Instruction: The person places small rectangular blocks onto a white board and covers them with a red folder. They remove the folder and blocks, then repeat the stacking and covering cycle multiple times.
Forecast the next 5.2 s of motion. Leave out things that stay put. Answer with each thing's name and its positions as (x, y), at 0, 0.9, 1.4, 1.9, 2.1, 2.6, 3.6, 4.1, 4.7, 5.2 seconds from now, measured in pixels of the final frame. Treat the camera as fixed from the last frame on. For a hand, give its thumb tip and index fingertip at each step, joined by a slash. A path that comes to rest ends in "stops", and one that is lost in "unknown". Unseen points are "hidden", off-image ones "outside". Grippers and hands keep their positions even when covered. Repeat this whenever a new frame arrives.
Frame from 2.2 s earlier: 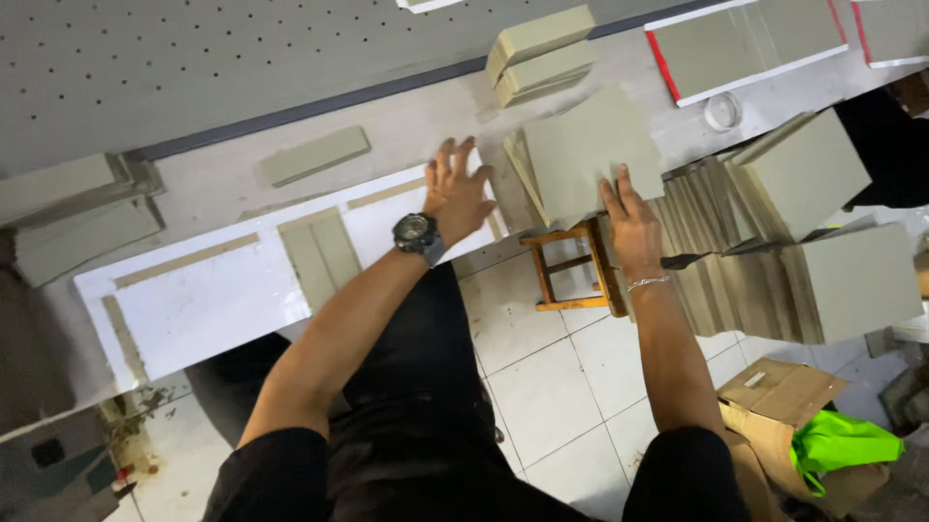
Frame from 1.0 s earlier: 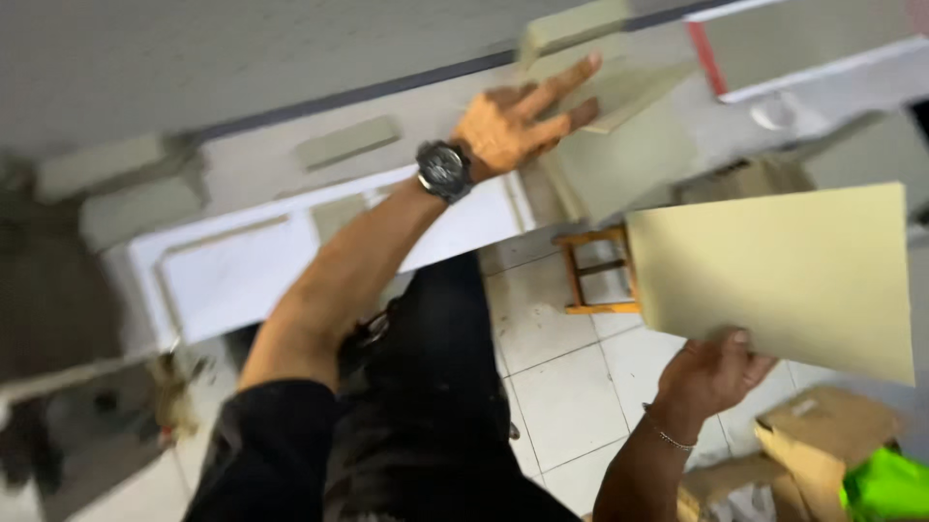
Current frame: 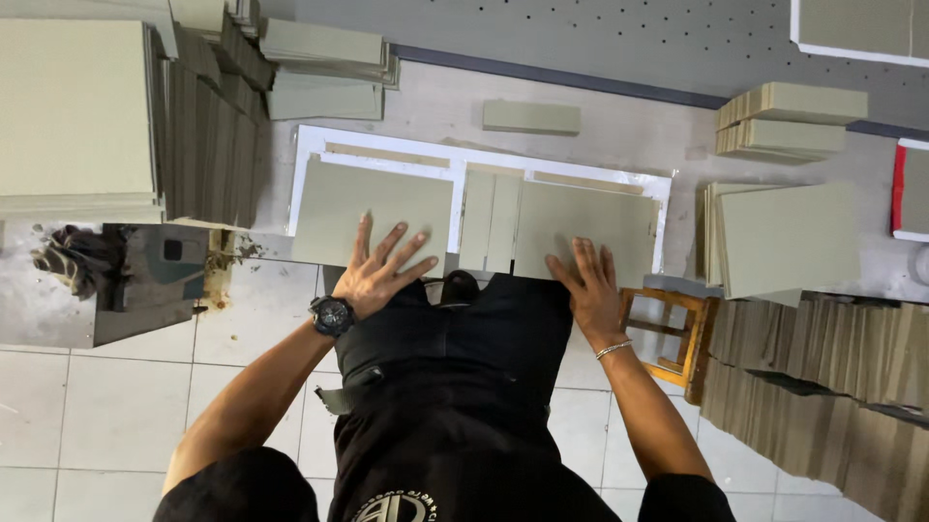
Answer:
large grey cardboard panel: (584, 235) (573, 222) (577, 220) (580, 221) (577, 219) (547, 208) (547, 208) (547, 208) hidden hidden
large grey cardboard panel: (373, 218) (383, 209) (386, 206) (390, 204) (389, 203) (380, 206) (384, 206) (362, 191) hidden hidden
red cover sheet with white back: hidden hidden hidden hidden hidden outside outside (662, 50) (493, 219) (483, 215)
left hand: (411, 269)/(434, 257) (425, 258)/(446, 245) (432, 260)/(447, 242) (443, 192)/(441, 173) (444, 190)/(441, 160) (419, 173)/(426, 152) (415, 172)/(418, 132) (442, 110)/(418, 109) (320, 185)/(321, 156) (318, 182)/(322, 153)
right hand: (573, 273)/(548, 257) (542, 270)/(532, 230) (558, 239)/(569, 208) (548, 221)/(562, 190) (547, 217)/(568, 184) (441, 58)/(459, 4) outside unknown

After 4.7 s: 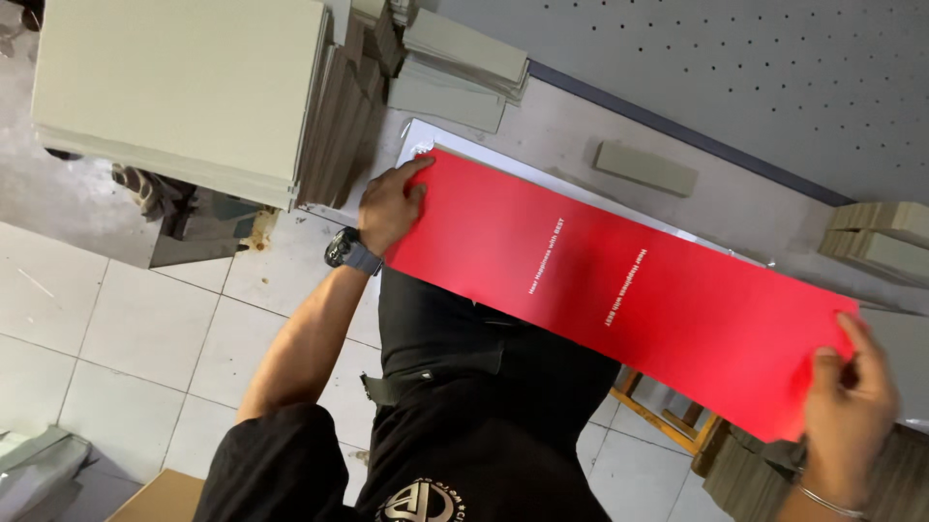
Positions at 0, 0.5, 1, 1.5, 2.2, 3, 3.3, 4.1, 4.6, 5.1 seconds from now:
red cover sheet with white back: (595, 278) (582, 266) (594, 263) (612, 262) (602, 261) (602, 266) (607, 272) (620, 279) (640, 272) outside
left hand: (421, 187)/(429, 159) (416, 181)/(427, 153) (417, 181)/(424, 155) (419, 180)/(424, 154) (452, 174)/(433, 154) (451, 172)/(434, 153) (451, 169)/(435, 151) (477, 246)/(461, 179) (427, 223)/(439, 213) outside
right hand: (833, 353)/(848, 317) (780, 335)/(787, 308) (743, 315)/(751, 292) (747, 308)/(752, 284) (722, 289)/(776, 268) (680, 275)/(729, 260) (558, 237)/(604, 209) (604, 318)/(677, 277) (732, 349)/(742, 338) outside

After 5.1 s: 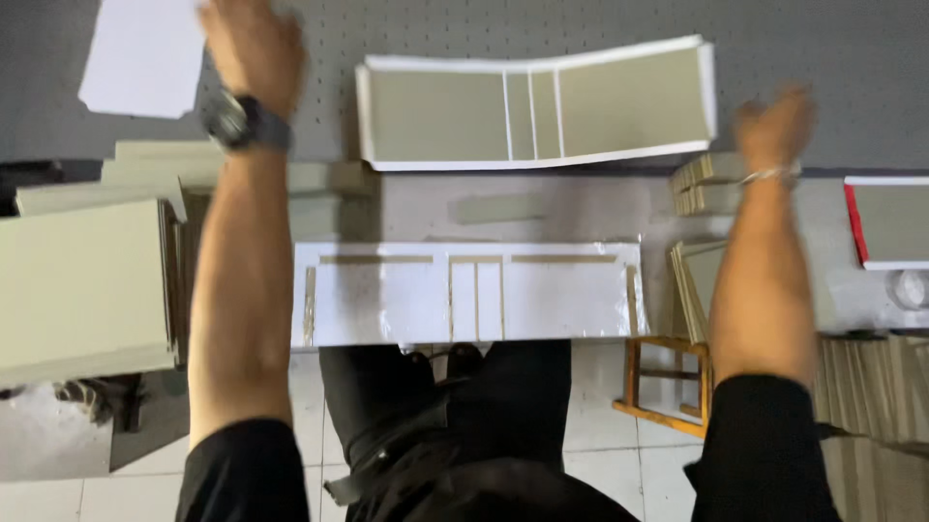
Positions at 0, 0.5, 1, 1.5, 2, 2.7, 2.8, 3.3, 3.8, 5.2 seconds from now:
narrow grey cardboard strip: hidden (497, 201) (580, 272) (496, 318) (494, 321) (492, 296) stops
narrow grey cardboard strip: hidden hidden (517, 201) (462, 285) (467, 313) (468, 297) (468, 296) (475, 307) (468, 297) (468, 297)
large grey cardboard panel: (711, 283) (711, 283) (711, 283) (711, 283) (711, 283) (711, 283) (711, 283) (711, 283) (782, 286) (781, 365)
left hand: (315, 33)/(322, 11) (445, 200)/(446, 178) (495, 215)/(493, 193) (467, 313)/(440, 304) (477, 333)/(459, 292) (476, 301)/(472, 256) (477, 300)/(472, 256) (512, 288)/(499, 238) (684, 318)/(710, 272) (511, 229)/(592, 204)
right hand: (731, 102)/(769, 78) (529, 213)/(525, 189) (590, 288)/(587, 290) (507, 337)/(507, 344) (506, 336)/(518, 331) (489, 292)/(495, 261) (490, 293)/(493, 261) (568, 299)/(587, 267) (770, 346)/(789, 303) (740, 425)/(749, 416)

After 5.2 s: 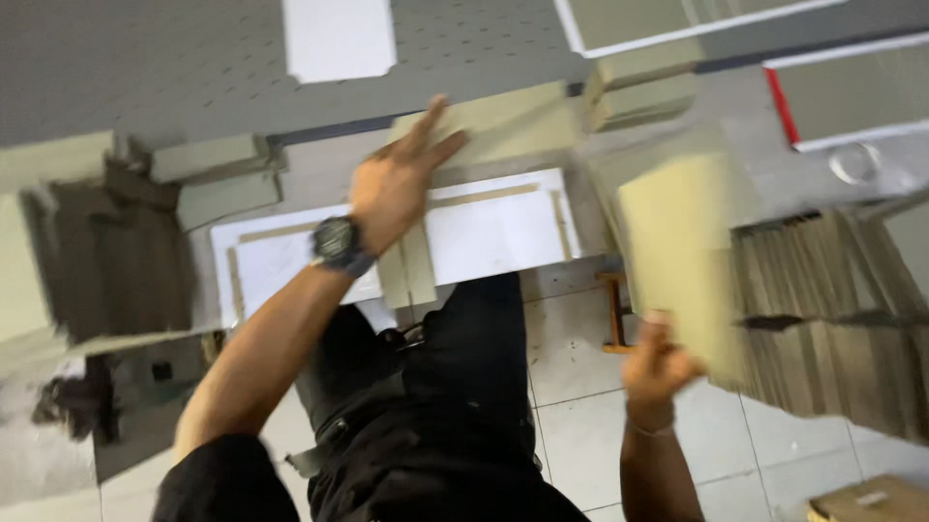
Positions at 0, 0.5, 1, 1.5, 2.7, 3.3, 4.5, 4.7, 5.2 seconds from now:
large grey cardboard panel: (682, 261) (501, 250) (500, 239) (497, 238) stops
large grey cardboard panel: (486, 130) (296, 279) (308, 277) (303, 271) (308, 265) (303, 264) (295, 261) stops
red cover sheet with white back: (338, 39) (338, 39) (338, 39) (338, 39) (338, 39) (338, 39) outside outside (480, 69)
left hand: (395, 172)/(466, 132) (271, 314)/(304, 296) (302, 325)/(312, 290) (355, 318)/(349, 262) (355, 319)/(351, 260) (376, 273)/(364, 226) (368, 242)/(345, 203) (357, 239)/(340, 204) (379, 162)/(357, 172)
right hand: (662, 332)/(664, 320) (498, 283)/(465, 274) (499, 278)/(465, 264) (469, 289)/(465, 262) (457, 283)/(463, 250) (455, 278)/(454, 244) (520, 4)/outside outside unknown

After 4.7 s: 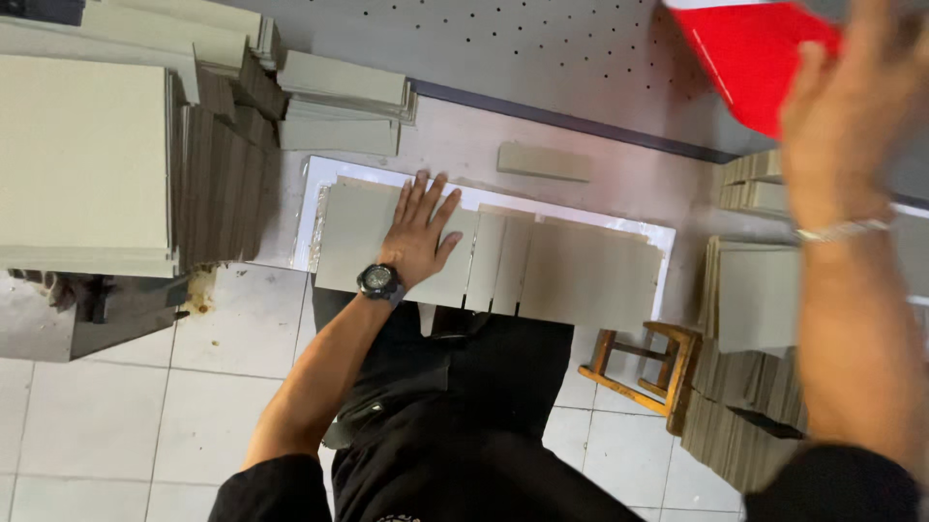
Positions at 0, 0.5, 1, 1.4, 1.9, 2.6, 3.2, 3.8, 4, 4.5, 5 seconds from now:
red cover sheet with white back: (748, 58) (793, 184) (541, 295) (492, 275) stops
left hand: (459, 231)/(458, 190) (547, 181)/(486, 162) (352, 232)/(349, 206) (328, 214)/(334, 189) (329, 217)/(337, 189) (325, 213)/(327, 191) (338, 208)/(325, 189) (358, 209)/(339, 185) (355, 211)/(338, 188) (357, 211)/(334, 185) (360, 210)/(335, 180)

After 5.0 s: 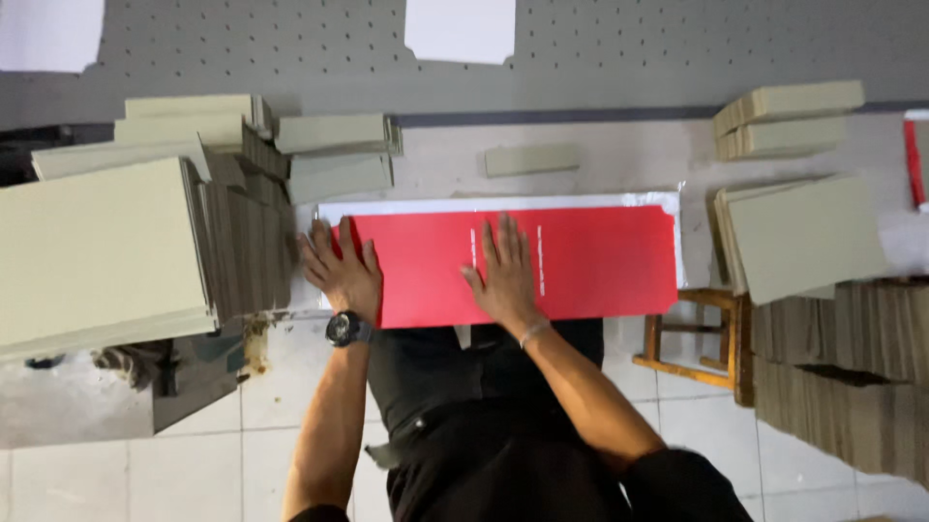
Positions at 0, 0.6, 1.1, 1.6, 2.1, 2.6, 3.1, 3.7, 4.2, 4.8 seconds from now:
narrow grey cardboard strip: hidden hidden (602, 236) outside outside outside hidden hidden hidden hidden
narrow grey cardboard strip: hidden hidden (570, 234) outside outside outside hidden hidden hidden hidden
large grey cardboard panel: hidden hidden (714, 247) outside outside outside hidden hidden hidden hidden
large grey cardboard panel: hidden hidden (466, 250) outside stops
red cover sheet with white back: (505, 265) (504, 263) (546, 238) (885, 6) stops
narrow grey cardboard strip: hidden hidden hidden hidden (526, 143) (532, 141) (510, 224) (520, 276) (516, 273) (515, 258)
narrow grey cardboard strip: hidden hidden hidden hidden hidden hidden (505, 238) (490, 282) (488, 276) (489, 259)
left hand: (370, 239)/(343, 217) (390, 315)/(389, 276) (323, 249)/(320, 226) outside (513, 132)/(511, 117) (513, 160)/(505, 138) (507, 243)/(511, 245) (490, 286)/(475, 293) (497, 286)/(495, 245) (499, 265)/(495, 225)
right hand: (461, 267)/(485, 223) (624, 308)/(629, 270) (755, 241)/(771, 217) unknown

